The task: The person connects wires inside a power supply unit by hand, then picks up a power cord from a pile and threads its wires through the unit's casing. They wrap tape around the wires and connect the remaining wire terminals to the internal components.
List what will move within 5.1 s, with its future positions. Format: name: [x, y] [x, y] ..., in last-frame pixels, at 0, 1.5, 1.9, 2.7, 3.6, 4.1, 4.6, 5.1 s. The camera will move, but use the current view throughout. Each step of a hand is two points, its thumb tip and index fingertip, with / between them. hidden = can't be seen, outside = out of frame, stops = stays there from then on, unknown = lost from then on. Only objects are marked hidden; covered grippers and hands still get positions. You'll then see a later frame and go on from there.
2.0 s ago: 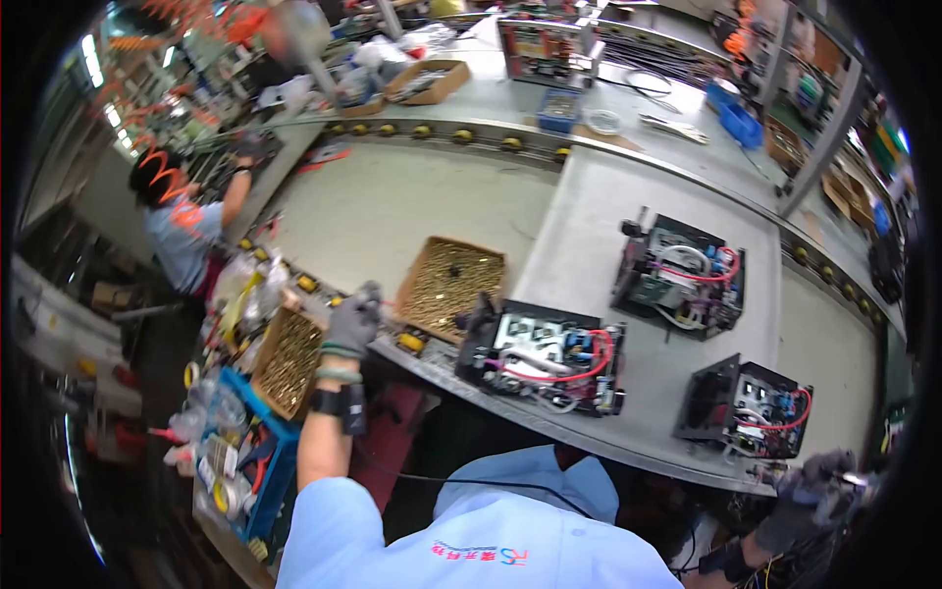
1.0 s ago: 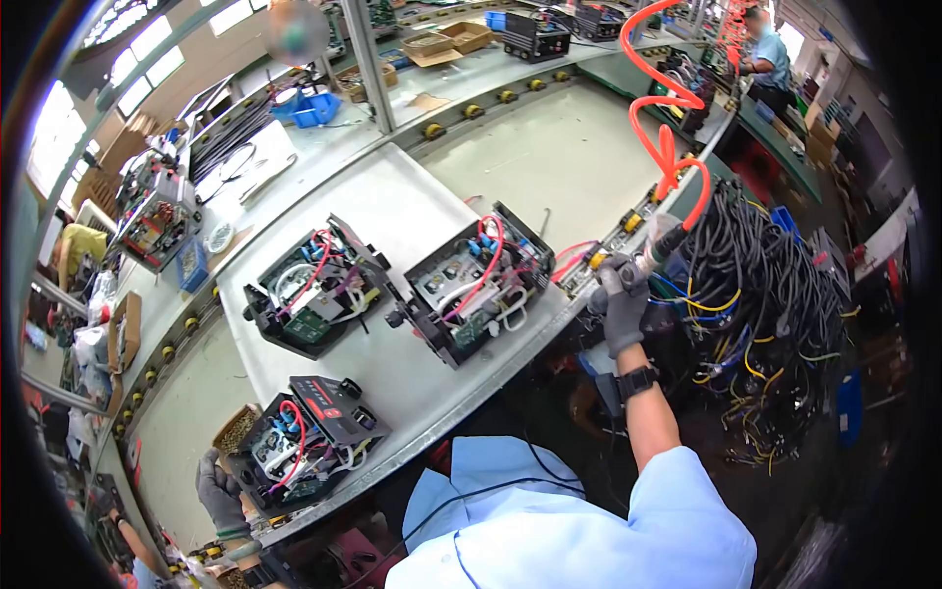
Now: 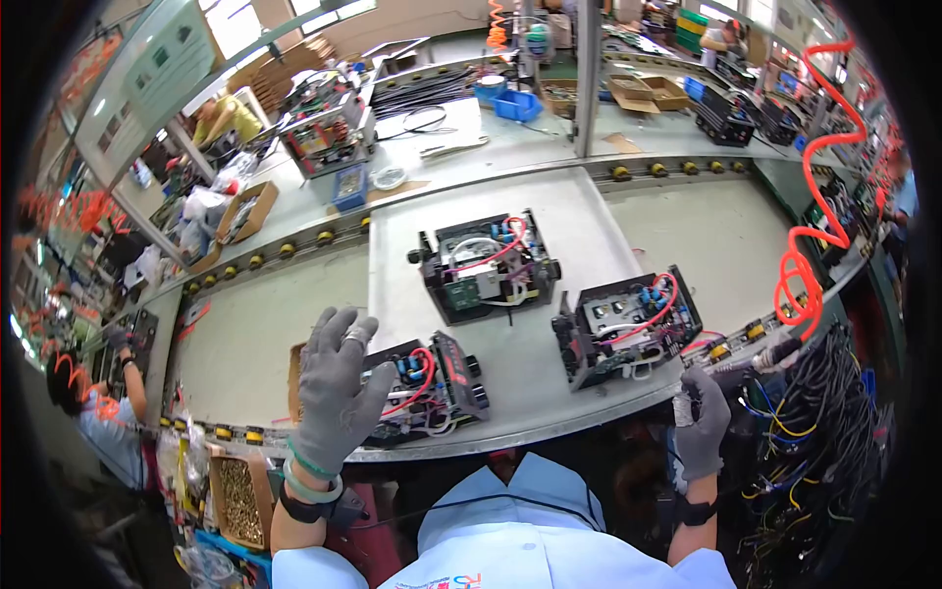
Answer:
black open power supply unit: [419, 389] [355, 403] [356, 403] [433, 390] [432, 384] [442, 382] [430, 395] [434, 393]
red wire with blue terminal: hidden hidden hidden [726, 241] [512, 461] [513, 394] [483, 407] [448, 420]
red wire with blue terminal: hidden hidden hidden hidden [486, 443] [467, 386] [465, 381] [458, 386]
left hand: [384, 368]/[368, 326] [289, 383]/[295, 371] [277, 388]/[306, 376] [357, 398]/[380, 384] [476, 422]/[484, 433] [449, 404]/[453, 380] [447, 341]/[447, 320] [453, 346]/[463, 342]
right hand: [680, 394]/[689, 378] [666, 294]/[664, 295] [650, 335]/[649, 322] [721, 250]/[713, 244] [500, 467]/[489, 465] [485, 401]/[475, 411] [465, 409]/[477, 422] [465, 415]/[474, 420]

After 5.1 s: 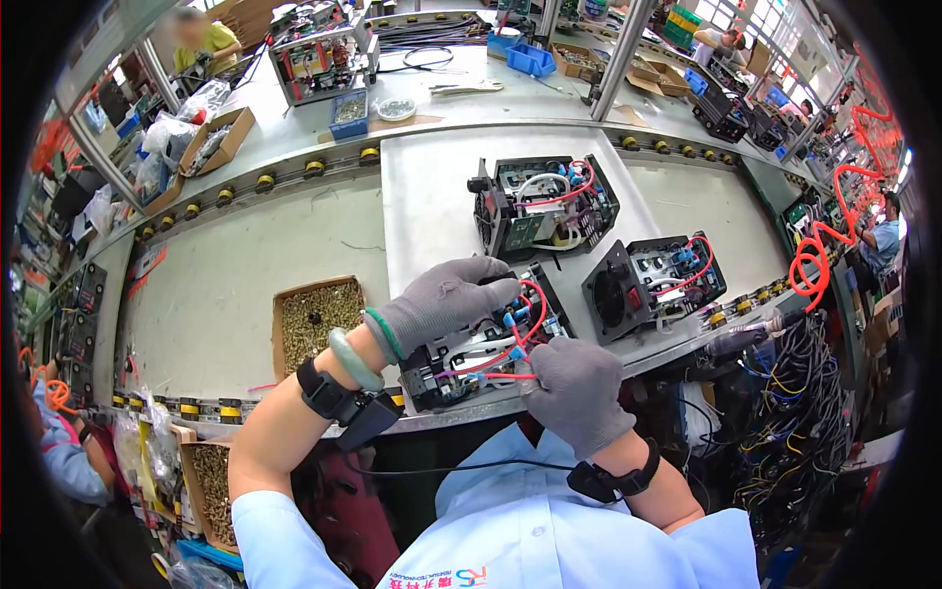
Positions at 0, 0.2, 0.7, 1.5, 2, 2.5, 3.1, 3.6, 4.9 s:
black open power supply unit: [478, 346] [480, 346] [475, 353] [477, 354] [482, 339] [492, 340] [486, 343] [491, 328] [476, 325]
red wire with blue terminal: [511, 377] [512, 373] [511, 370] [512, 374] [513, 375] [517, 383] [581, 446] [492, 428] [453, 410]
red wire with blue terminal: [518, 336] [520, 335] [518, 333] [516, 327] [522, 326] [530, 331] [536, 356] [516, 353] [440, 371]
left hand: [514, 289]/[511, 286] [522, 293]/[503, 276] [513, 302]/[500, 282] [512, 305]/[500, 282] [524, 298]/[504, 286] [505, 310]/[481, 288] [514, 313]/[492, 290] [478, 416]/[458, 376] [399, 323]/[394, 302]
right hand: [531, 370]/[545, 376] [530, 368]/[546, 372] [530, 366]/[540, 365] [530, 369]/[540, 366] [530, 365]/[547, 368] [540, 366]/[548, 361] [564, 428]/[541, 405] [488, 424]/[461, 400] [472, 377]/[463, 366]

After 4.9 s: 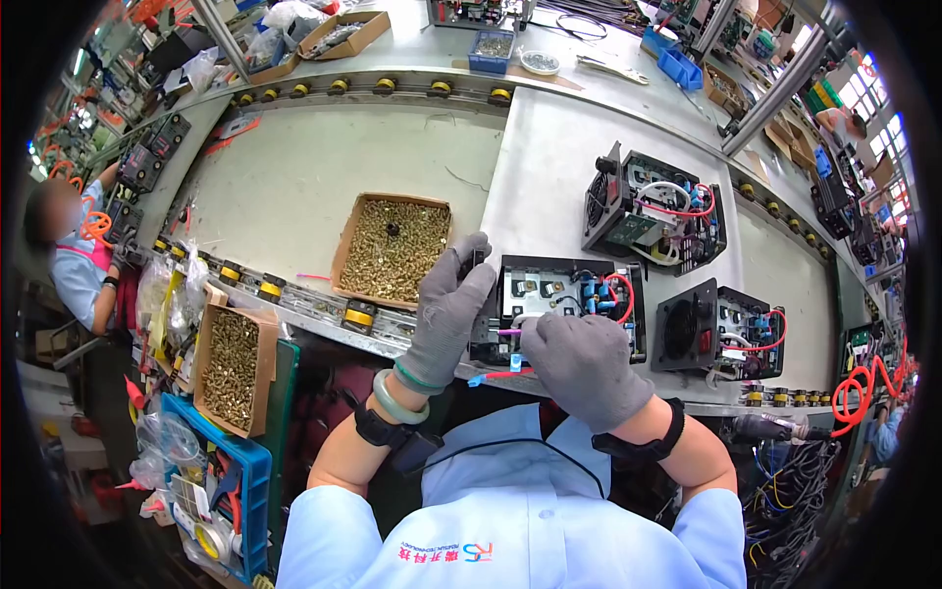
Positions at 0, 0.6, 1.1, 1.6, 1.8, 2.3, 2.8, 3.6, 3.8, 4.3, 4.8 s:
black open power supply unit: [559, 302] [558, 305] [564, 302] [600, 324] [606, 326] [602, 340] [600, 336] [601, 323] stops
red wire with blue terminal: [505, 375] [502, 377] [498, 374] [669, 412] [722, 408] [680, 389] [670, 388] [711, 426] [745, 437] [796, 366] [753, 354]
red wire with blue terminal: [515, 333] [513, 330] [515, 332] [599, 353] hidden hidden hidden hidden hidden hidden hidden
red wire with blue terminal: hidden hidden hidden hidden hidden hidden hidden hidden [738, 432] [791, 344] [770, 343]
left hand: [489, 269]/[489, 246] [483, 267]/[490, 244] [487, 269]/[497, 251] [652, 429]/[669, 395] [645, 349]/[655, 317] [613, 340]/[615, 336] [597, 363]/[618, 344] [724, 415]/[723, 395] [752, 423]/[745, 424] [762, 345]/[773, 335] [743, 356]/[752, 346]
right hand: [537, 351]/[534, 336] [536, 347]/[534, 330] [531, 351]/[528, 337] [651, 418]/[630, 404] [710, 411]/[683, 396] [667, 399]/[663, 366] [655, 392]/[640, 390] [692, 436]/[683, 425] [724, 439]/[716, 432] [800, 355]/[802, 357] [759, 361]/[763, 356]

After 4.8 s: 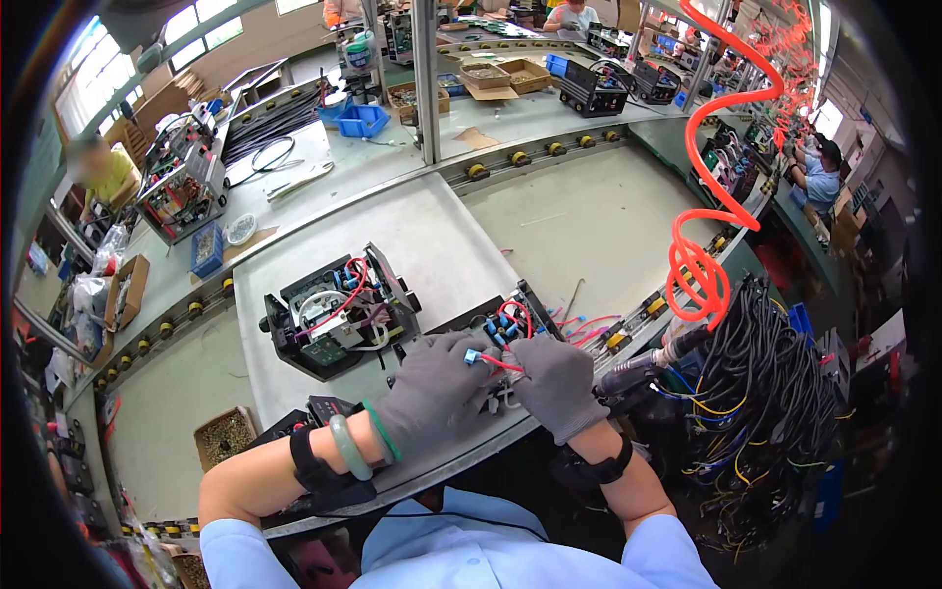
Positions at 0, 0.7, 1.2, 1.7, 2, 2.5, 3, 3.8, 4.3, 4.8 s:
black open power supply unit: [493, 350] [482, 365] [482, 370] [478, 366] [472, 365] [483, 362] [498, 352] [492, 360] stops
red wire with blue terminal: [500, 365] [496, 362] [496, 367] [498, 360] [488, 358] [553, 406] [575, 425] [560, 411] [539, 416] [528, 425]
red wire with blue terminal: [512, 339] [507, 341] [510, 343] [510, 339] [502, 339] [521, 370] [534, 398] [507, 412] [509, 410] [504, 391]
left hand: [477, 384]/[484, 365] [510, 327]/[492, 300] [511, 329]/[494, 304] [515, 331]/[489, 310] [507, 322]/[486, 314] [509, 329]/[488, 313] [544, 358]/[524, 340] [525, 355]/[526, 346] [526, 366]/[523, 352] [527, 349]/[524, 343]
right hand: [517, 364]/[517, 355] [511, 367]/[519, 356] [518, 368]/[515, 359] [516, 362]/[521, 358] [511, 356]/[514, 356] [538, 407]/[545, 367] [552, 423]/[556, 392] [532, 424]/[519, 401] [517, 430]/[515, 397] [502, 438]/[500, 413]

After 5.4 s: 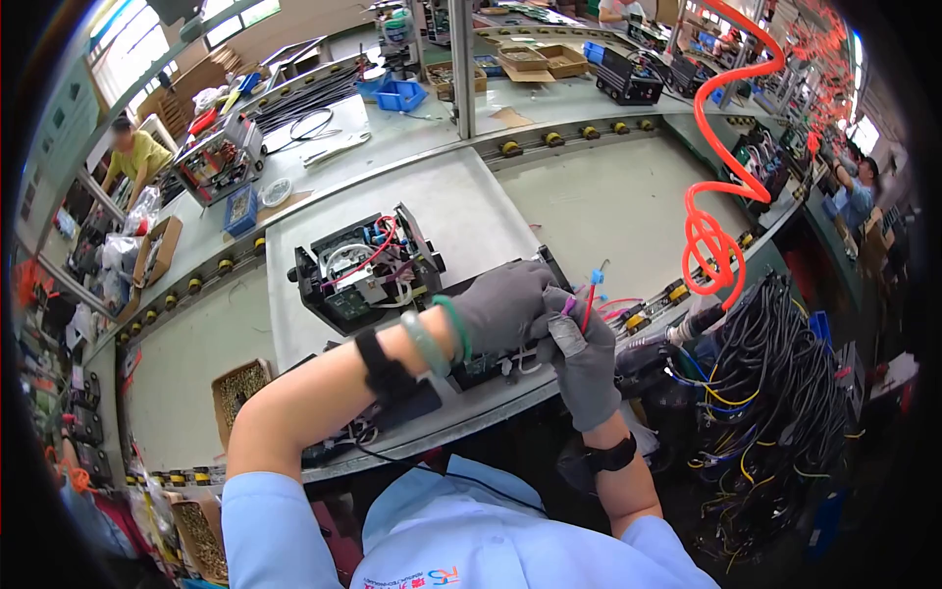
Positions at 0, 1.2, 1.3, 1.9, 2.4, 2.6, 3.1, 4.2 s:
black open power supply unit: [500, 324] [496, 311] [494, 312] [488, 315] [485, 311] [489, 310] [494, 311] [503, 321]
red wire with blue terminal: [587, 309] [476, 378] [476, 375] [475, 362] [468, 357] [467, 362] [454, 357] [555, 333]
red wire with blue terminal: [559, 306] [467, 347] [465, 345] [466, 341] [462, 342] [462, 344] hidden [486, 337]
left hand: [528, 322]/[552, 302] [447, 387]/[412, 363] [456, 386]/[419, 362] [457, 383]/[422, 363] [455, 384]/[419, 368] [459, 384]/[420, 370] [460, 383]/[419, 371] [523, 327]/[536, 308]
right hand: [555, 318]/[545, 297] [497, 347]/[491, 340] [496, 346]/[493, 340] [500, 338]/[498, 335] [496, 335]/[493, 334] [493, 339]/[485, 338] [488, 344]/[485, 340] [548, 347]/[531, 333]

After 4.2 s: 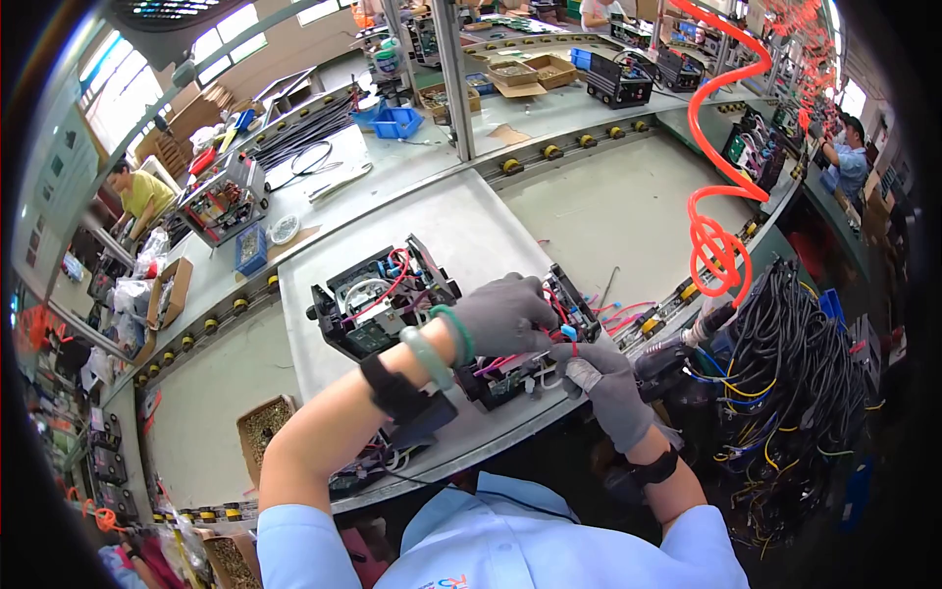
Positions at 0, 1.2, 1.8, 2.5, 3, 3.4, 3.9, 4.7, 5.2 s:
black open power supply unit: [383, 299] [378, 301] [371, 308] [374, 314] [377, 316] [377, 315] [376, 318] [381, 310] [392, 302]
red wire with blue terminal: [574, 349] [418, 279] [418, 286] [400, 297] [397, 302] [398, 303] [399, 304] [396, 306] [406, 328]
red wire with blue terminal: [508, 359] [535, 340] stops
left hand: [543, 346]/[553, 326] [340, 276]/[347, 292] [379, 306]/[385, 295] [368, 268]/[367, 259] [386, 276]/[380, 273] [384, 272]/[376, 274] [386, 277]/[373, 274] [392, 284]/[387, 278] [418, 293]/[393, 272]
right hand: [568, 363]/[551, 352] [416, 286]/[425, 289] [416, 288]/[414, 292] [397, 305]/[397, 305] [395, 307]/[404, 308] [398, 308]/[405, 309] [403, 312]/[406, 305] [408, 324]/[396, 318] [416, 345]/[387, 333]

